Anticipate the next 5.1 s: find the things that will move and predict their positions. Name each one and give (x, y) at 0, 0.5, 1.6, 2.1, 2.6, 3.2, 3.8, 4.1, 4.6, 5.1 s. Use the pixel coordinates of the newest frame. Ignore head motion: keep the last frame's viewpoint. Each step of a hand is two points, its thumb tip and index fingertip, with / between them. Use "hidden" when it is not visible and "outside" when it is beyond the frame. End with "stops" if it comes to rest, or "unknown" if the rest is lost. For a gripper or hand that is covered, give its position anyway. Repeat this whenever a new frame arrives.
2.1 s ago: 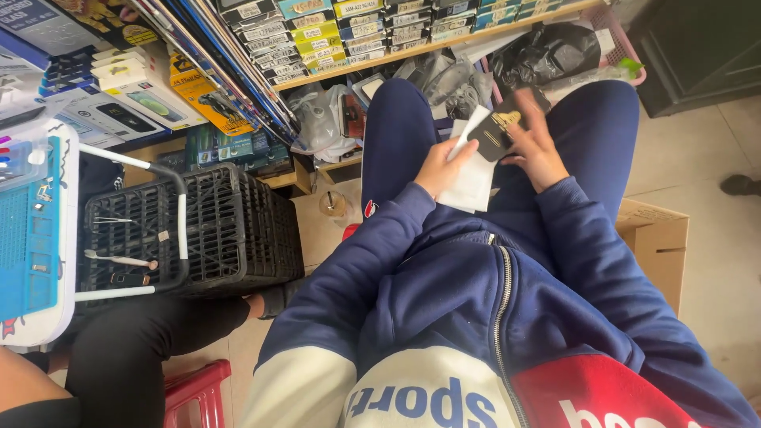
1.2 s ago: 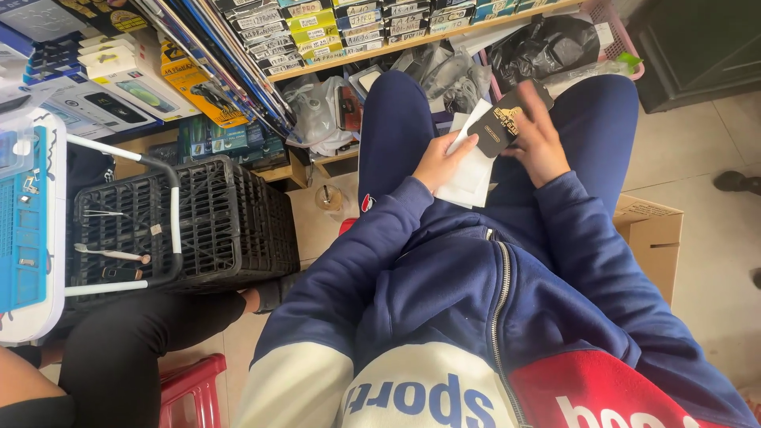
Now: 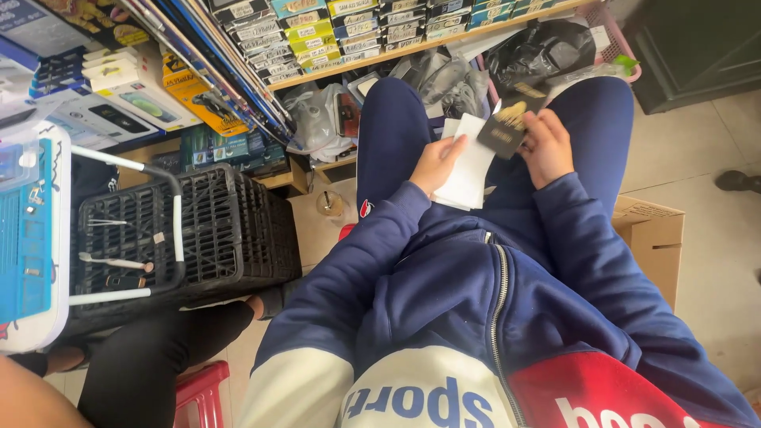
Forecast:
black screen protector card with gold logo: (511, 119) (524, 103) (569, 113) (611, 271) hidden hidden hidden hidden hidden hidden
stack of white paper sleeves: (465, 166) (471, 169) (458, 160) (464, 167) (465, 167) (470, 159) (480, 158) (480, 158) (476, 166) (475, 171)
white screen protector card with gold logo: hidden hidden hidden hidden hidden hidden hidden hidden (491, 130) (514, 123)
left hand: (469, 139)/(470, 146) (479, 139)/(480, 141) (461, 141)/(472, 133) (469, 148)/(481, 140) (461, 153)/(478, 137) (477, 143)/(477, 118) (486, 137)/(484, 137) (486, 139)/(485, 138) (483, 143)/(484, 146) (485, 147)/(485, 156)
right hand: (527, 117)/(528, 127) (528, 113)/(530, 107) (613, 108)/(615, 104) (635, 275)/(646, 279) (641, 265)/(643, 272) (500, 124)/(505, 114) (528, 109)/(509, 112) (528, 106)/(506, 109) (507, 125)/(501, 127) (534, 107)/(530, 113)

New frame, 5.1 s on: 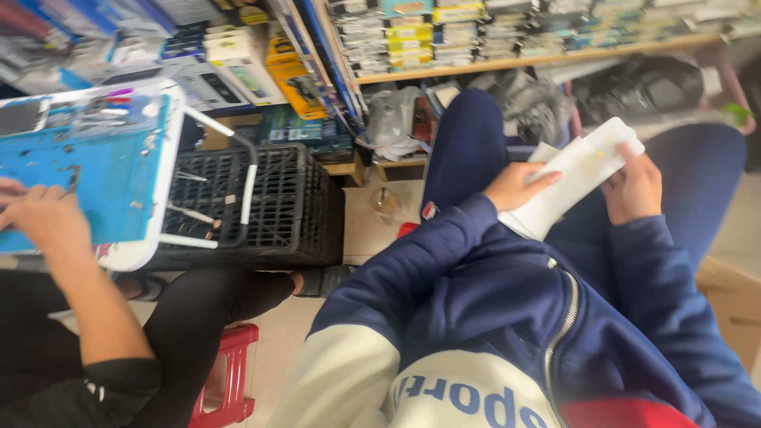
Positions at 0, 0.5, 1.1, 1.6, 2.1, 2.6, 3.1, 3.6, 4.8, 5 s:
stack of white paper sleeves: (541, 196) (541, 193) (540, 186) (540, 183) (540, 184) (538, 183) (531, 176) (530, 172) (541, 184) (541, 188)
white screen protector card with gold logo: (594, 155) (644, 137) (594, 142) (595, 140) (595, 142) (590, 137) (575, 126) (570, 120) (600, 141) (598, 146)
left hand: (558, 174)/(555, 183) (556, 172)/(553, 180) (557, 160)/(555, 164) (553, 158)/(553, 159) (554, 158)/(555, 161) (548, 156)/(551, 157) (539, 147)/(539, 145) (536, 149)/(536, 147) (547, 159)/(554, 163) (549, 162)/(555, 166)
right hand: (622, 142)/(616, 147) (676, 138)/(658, 127) (617, 141)/(646, 125) (585, 155)/(582, 139) (580, 158)/(574, 146) (584, 154)/(577, 142) (567, 164)/(551, 160) (559, 169)/(542, 161) (581, 157)/(572, 141) (606, 147)/(619, 120)

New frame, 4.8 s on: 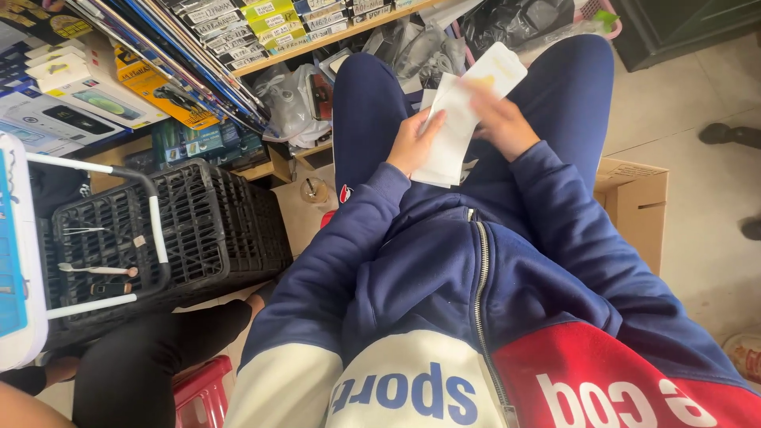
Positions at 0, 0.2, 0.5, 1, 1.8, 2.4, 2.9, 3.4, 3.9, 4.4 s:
white screen protector card with gold logo: (486, 82) (487, 87) (484, 81) (477, 75) (479, 82) (474, 78) (460, 69) (474, 77) (485, 86) (485, 88)
left hand: (443, 114)/(453, 115) (446, 116)/(455, 117) (448, 112)/(452, 110) (441, 109)/(446, 106) (442, 110)/(451, 110) (442, 106)/(444, 105) (434, 103)/(438, 100) (439, 108)/(449, 109) (447, 114)/(457, 114) (446, 115)/(456, 115)
right hand: (473, 103)/(464, 88) (493, 87)/(499, 57) (474, 99)/(471, 81) (481, 94)/(477, 76) (500, 79)/(510, 45) (497, 80)/(498, 55) (460, 114)/(445, 114) (465, 110)/(456, 84) (483, 94)/(487, 63) (499, 82)/(513, 46)

